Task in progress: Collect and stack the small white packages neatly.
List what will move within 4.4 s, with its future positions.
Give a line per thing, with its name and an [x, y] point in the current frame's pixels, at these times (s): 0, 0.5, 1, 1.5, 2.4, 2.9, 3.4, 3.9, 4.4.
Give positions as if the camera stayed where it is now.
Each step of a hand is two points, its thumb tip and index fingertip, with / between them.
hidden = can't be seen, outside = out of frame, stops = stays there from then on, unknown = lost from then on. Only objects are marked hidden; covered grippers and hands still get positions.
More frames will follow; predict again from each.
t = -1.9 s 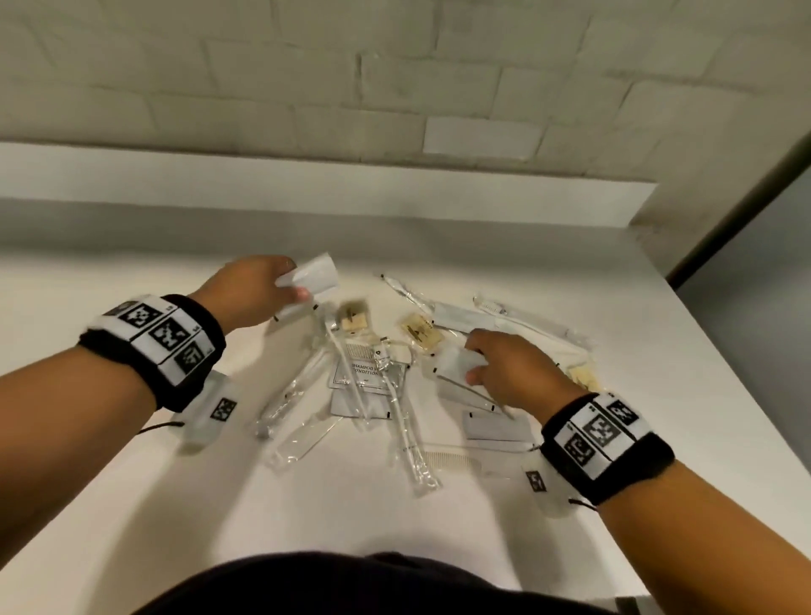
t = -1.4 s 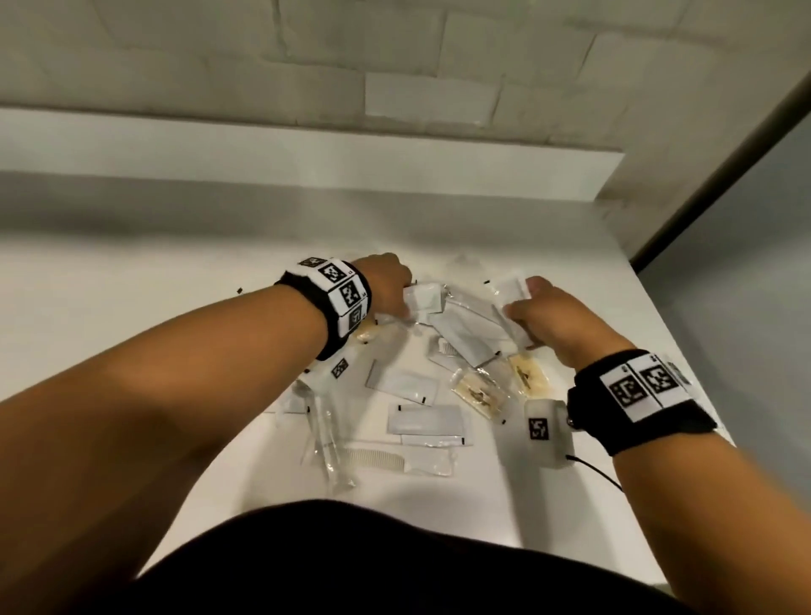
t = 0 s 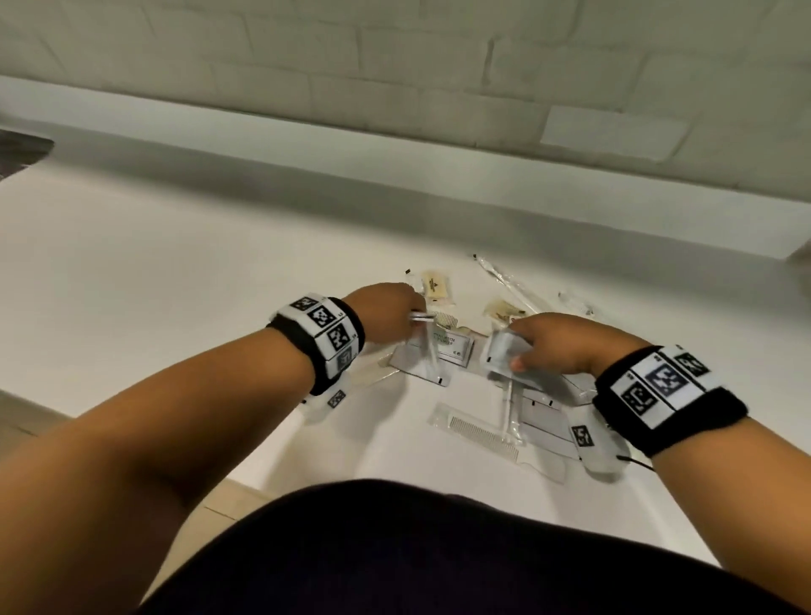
stack of white shampoo sachets: [422, 318] [465, 327] [456, 341] [549, 302] [430, 255] [368, 234] [334, 237] [361, 217] [379, 240]
left hand: [418, 324]/[414, 326] [451, 358]/[449, 317] [450, 351]/[442, 328] [569, 253]/[563, 284] [442, 274]/[453, 255] [388, 234]/[395, 236] [351, 191]/[377, 227] [370, 223]/[373, 217] [375, 233]/[396, 228]
right hand: [512, 364]/[500, 354] [532, 375]/[527, 348] [536, 355]/[539, 345] [579, 282]/[569, 270] [508, 256]/[482, 238] [403, 281]/[425, 282] [401, 204]/[382, 194] [421, 205]/[413, 198] [388, 234]/[393, 218]

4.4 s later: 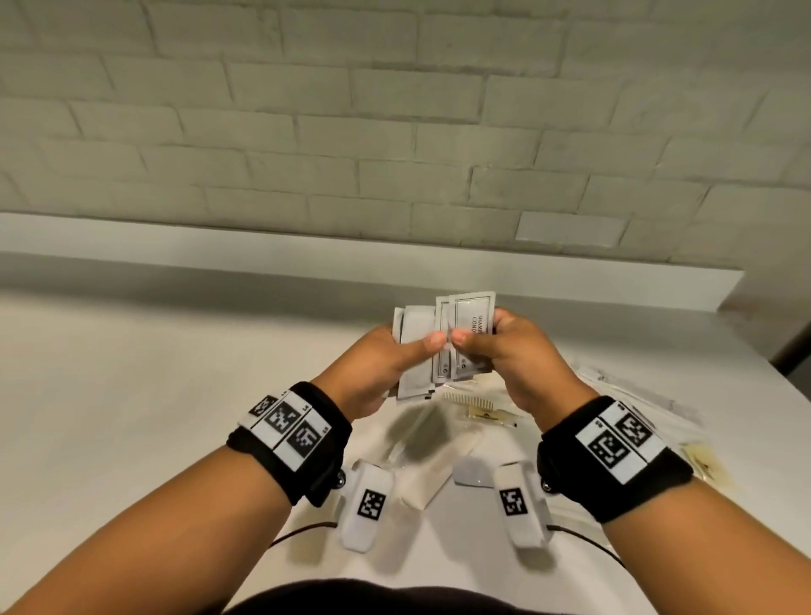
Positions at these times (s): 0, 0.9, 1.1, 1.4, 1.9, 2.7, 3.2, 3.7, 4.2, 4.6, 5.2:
stack of white shampoo sachets: [444, 340] [400, 355] [413, 336] [408, 332] [413, 344] [397, 330] [447, 336] [501, 336] [466, 343] [459, 362] [455, 349]
left hand: [450, 336]/[454, 327] [412, 317]/[429, 333] [422, 339]/[427, 329] [420, 339]/[420, 322] [420, 335]/[425, 326] [413, 328]/[416, 315] [433, 314]/[447, 314] [415, 356]/[423, 332] [433, 338]/[442, 319] [449, 347]/[456, 325] [436, 312]/[478, 327]
right hand: [452, 334]/[450, 318] [468, 335]/[456, 334] [488, 333]/[454, 334] [494, 308]/[487, 298] [479, 321]/[479, 308] [487, 359]/[484, 356] [452, 318]/[447, 302] [496, 327]/[491, 318] [465, 328]/[455, 314] [452, 348]/[438, 332] [442, 328]/[439, 316]

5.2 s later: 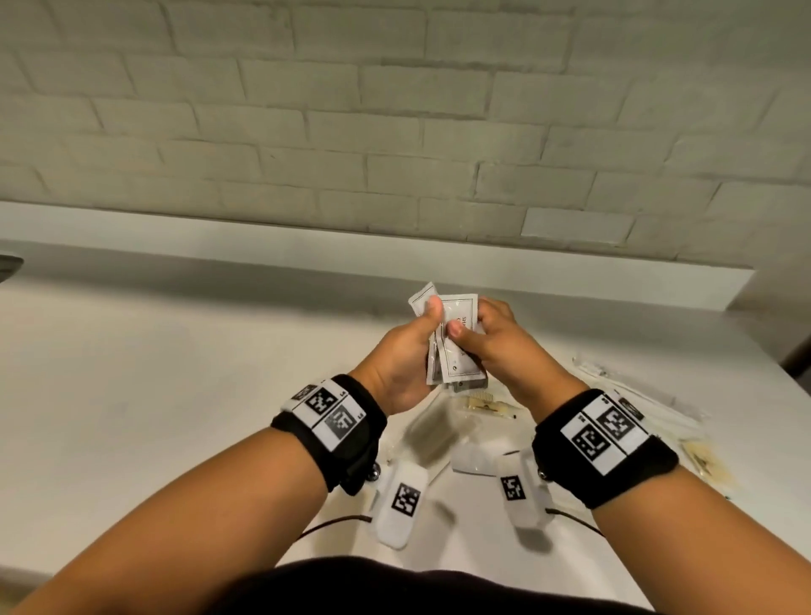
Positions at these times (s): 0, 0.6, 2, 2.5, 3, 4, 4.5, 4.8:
stack of white shampoo sachets: [454, 339] [437, 331] [423, 313] [431, 296] [435, 294] [435, 283] stops
left hand: [436, 302]/[478, 318] [461, 278]/[473, 311] [440, 300]/[428, 276] [448, 295]/[430, 258] [437, 286]/[420, 260] [423, 290]/[423, 280] [425, 278]/[411, 266] [439, 336]/[432, 331]
right hand: [441, 318]/[440, 307] [441, 411]/[460, 266] [437, 325]/[454, 328] [438, 356]/[443, 307] [445, 319]/[446, 305] [450, 285]/[438, 268] [465, 275]/[476, 263] [511, 323]/[518, 321]

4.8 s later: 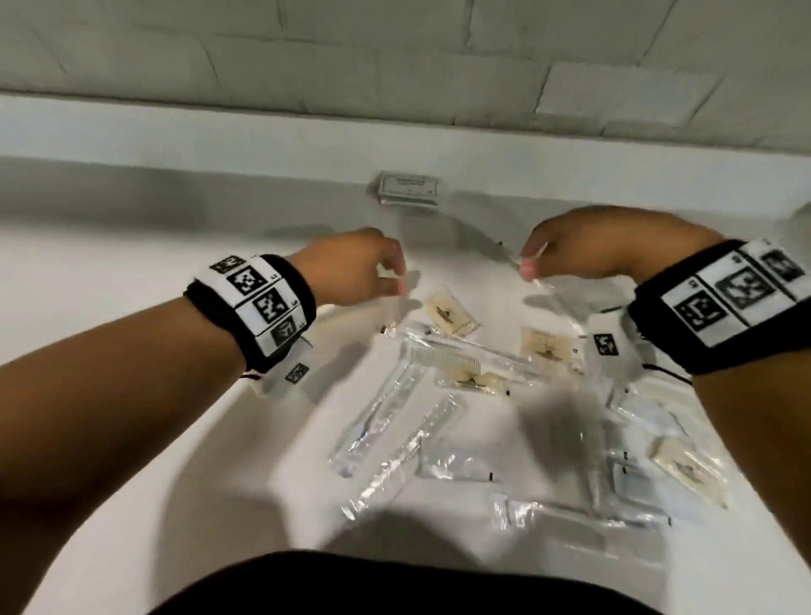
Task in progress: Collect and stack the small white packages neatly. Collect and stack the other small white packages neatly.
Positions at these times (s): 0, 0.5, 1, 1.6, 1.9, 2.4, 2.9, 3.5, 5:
stack of narrow white sachets: [456, 464] [459, 460] [503, 418] [617, 421] [663, 489] [637, 438] [618, 463] [593, 411] [554, 324]
left hand: [409, 287]/[401, 275] [469, 470]/[456, 434] [506, 450]/[486, 436] [647, 473]/[614, 442] [669, 525]/[668, 499] [672, 495]/[632, 467] [639, 524]/[622, 442] [649, 475]/[588, 396] [624, 349]/[640, 323]
right hand: [514, 270]/[522, 260] [588, 439]/[577, 420] [596, 473]/[594, 419] [693, 412]/[688, 402] [783, 442]/[779, 437] [679, 440]/[678, 429] [655, 437]/[661, 401] [703, 448]/[676, 409] [630, 332]/[615, 330]

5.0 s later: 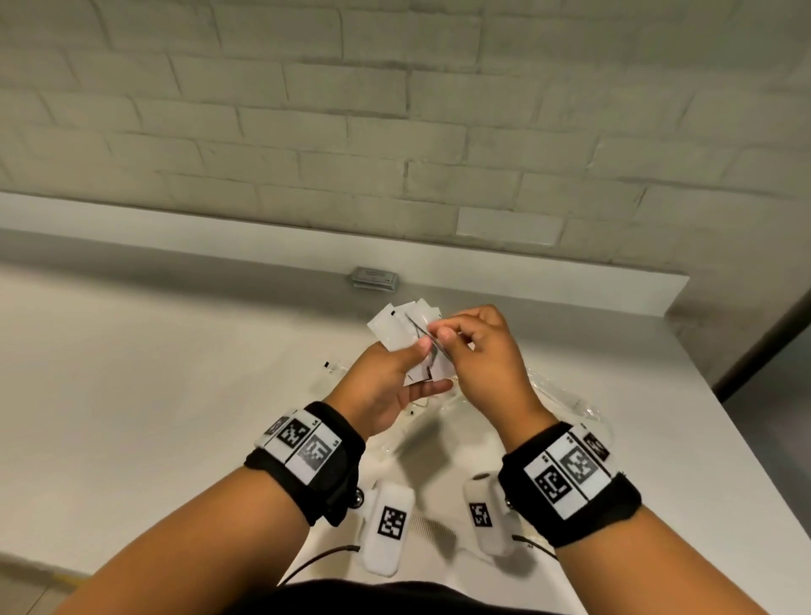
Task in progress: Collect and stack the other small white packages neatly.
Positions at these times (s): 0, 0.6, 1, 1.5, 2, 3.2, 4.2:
stack of narrow white sachets: [409, 335] [431, 337] [408, 332] [434, 339] [434, 347] [436, 342] [471, 354]
left hand: [432, 340]/[445, 329] [442, 348]/[449, 331] [428, 341]/[432, 327] [447, 345]/[454, 334] [438, 345]/[443, 336] [415, 339]/[419, 330] [417, 337]/[432, 341]
right hand: [437, 332]/[425, 328] [442, 340]/[448, 340] [460, 347]/[440, 344] [453, 333]/[451, 335] [446, 348]/[441, 339] [454, 330]/[445, 327] [464, 339]/[460, 334]

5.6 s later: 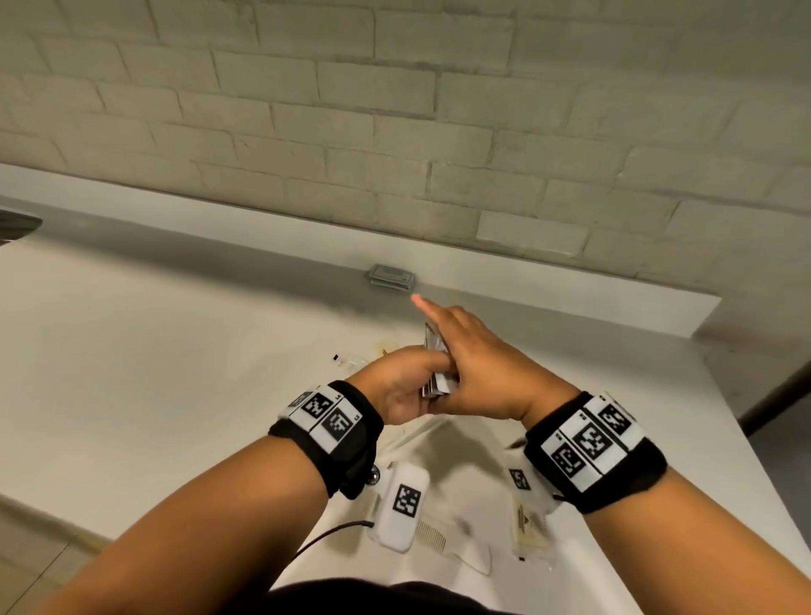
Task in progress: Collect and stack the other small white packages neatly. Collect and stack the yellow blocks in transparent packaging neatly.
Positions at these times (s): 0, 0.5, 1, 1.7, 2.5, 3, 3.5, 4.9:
stack of narrow white sachets: [437, 361] [424, 342] [420, 334] [391, 335] [373, 290] [376, 293] [376, 296] [369, 295]
left hand: [456, 371]/[472, 368] [429, 316]/[444, 316] [425, 305]/[419, 297] [391, 349]/[388, 330] [372, 313]/[380, 295] [374, 309]/[381, 294] [369, 307]/[383, 286] [387, 345]/[384, 340]
right hand: [426, 412]/[415, 291] [417, 366]/[438, 292] [427, 343]/[436, 344] [388, 352]/[400, 336] [377, 303]/[382, 303] [373, 317]/[384, 305] [382, 314]/[389, 307] [448, 404]/[454, 374]

